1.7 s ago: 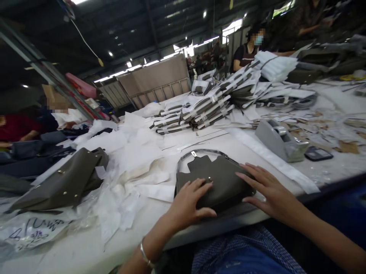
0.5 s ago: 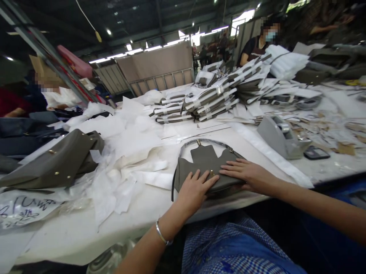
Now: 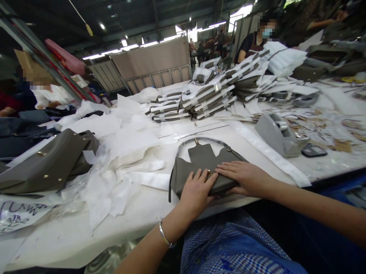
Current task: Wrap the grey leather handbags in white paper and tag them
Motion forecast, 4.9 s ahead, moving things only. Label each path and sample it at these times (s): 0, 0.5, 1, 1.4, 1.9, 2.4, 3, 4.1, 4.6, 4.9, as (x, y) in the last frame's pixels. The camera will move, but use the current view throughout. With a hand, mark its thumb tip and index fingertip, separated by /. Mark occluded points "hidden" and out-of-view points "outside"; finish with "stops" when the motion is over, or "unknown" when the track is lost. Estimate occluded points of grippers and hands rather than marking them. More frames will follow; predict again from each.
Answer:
grey leather handbag: (207, 169) (212, 172) (207, 175) (204, 175) (214, 176) (206, 176) stops
white wrapping paper sheet: hidden hidden hidden (134, 137) (189, 156) (211, 168) (211, 159) (213, 160) (203, 163) (206, 165)
left hand: (218, 197)/(217, 174) (215, 201)/(221, 185) (216, 198)/(220, 183) (216, 196)/(219, 181) (215, 195)/(218, 180) (214, 194)/(217, 181) (214, 194)/(219, 180) (214, 195)/(219, 180) (214, 196)/(218, 181) (214, 198)/(217, 186)
right hand: (230, 187)/(217, 171) (233, 194)/(222, 178) (152, 150)/(148, 143) (142, 140)/(138, 141) (211, 151)/(191, 148) (225, 183)/(214, 175) (217, 171)/(208, 168) (200, 164)/(192, 164) (207, 159)/(198, 158) (207, 183)/(197, 173)

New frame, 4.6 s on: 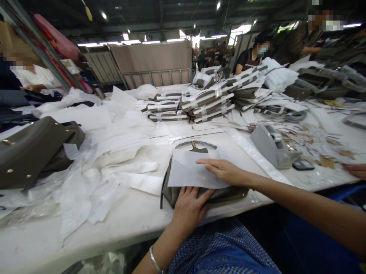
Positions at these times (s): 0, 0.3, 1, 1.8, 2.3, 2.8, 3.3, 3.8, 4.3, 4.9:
grey leather handbag: (200, 181) (199, 181) (202, 184) (210, 183) (206, 178) (206, 178) (206, 178) (206, 178) (206, 178) (202, 169)
white wrapping paper sheet: (200, 169) (202, 171) (203, 180) (209, 180) (207, 177) (208, 176) (208, 176) (208, 177) (209, 174) (204, 166)
left hand: (208, 205)/(213, 189) (208, 207)/(212, 194) (207, 207)/(210, 191) (218, 214)/(219, 203) (204, 184)/(202, 168) (204, 184)/(203, 172) (208, 188)/(205, 173) (206, 195)/(205, 175) (201, 187)/(200, 175) (195, 164)/(193, 161)
right hand: (206, 165)/(195, 163) (202, 191)/(192, 178) (205, 185)/(196, 172) (200, 186)/(194, 171) (210, 182)/(200, 171) (213, 185)/(206, 183) (214, 184)/(206, 180) (216, 184)/(206, 171) (221, 185)/(215, 175) (213, 163)/(211, 158)

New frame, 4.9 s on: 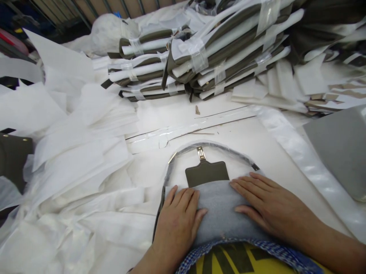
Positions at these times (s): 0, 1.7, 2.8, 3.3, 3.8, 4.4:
grey leather handbag: (217, 213) (216, 221) (214, 222) (209, 206) (226, 243) (229, 248)
white wrapping paper sheet: (220, 212) (217, 224) (213, 243) (208, 209) (228, 247) (234, 250)
left hand: (205, 209)/(201, 193) (226, 248)/(224, 223) outside/(238, 251) (215, 243)/(212, 231) (235, 271)/(222, 245) outside
right hand: (238, 205)/(232, 184) (226, 198)/(229, 191) (213, 196)/(199, 183) unknown

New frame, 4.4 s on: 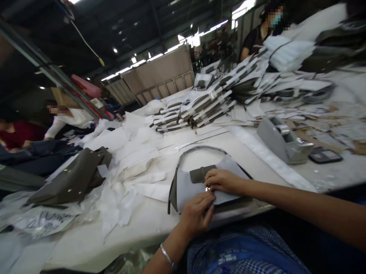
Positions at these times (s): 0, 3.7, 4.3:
long white foam strip: hidden outside (248, 220)
right hand: (208, 188)/(206, 188) outside (243, 228)/(230, 219)

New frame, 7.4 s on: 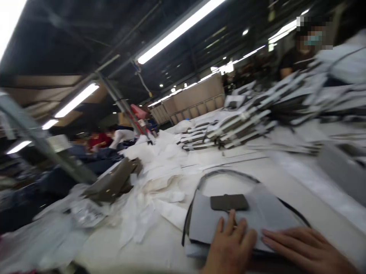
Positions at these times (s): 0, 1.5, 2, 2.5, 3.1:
grey leather handbag: (237, 221) hidden (229, 221) (229, 224) (225, 225)
white wrapping paper sheet: (237, 217) hidden (229, 220) (229, 221) (220, 224)
long white foam strip: (234, 255) hidden (235, 249) (232, 250) (219, 250)
rectangular white foam pad: hidden hidden hidden (299, 206) (227, 219)

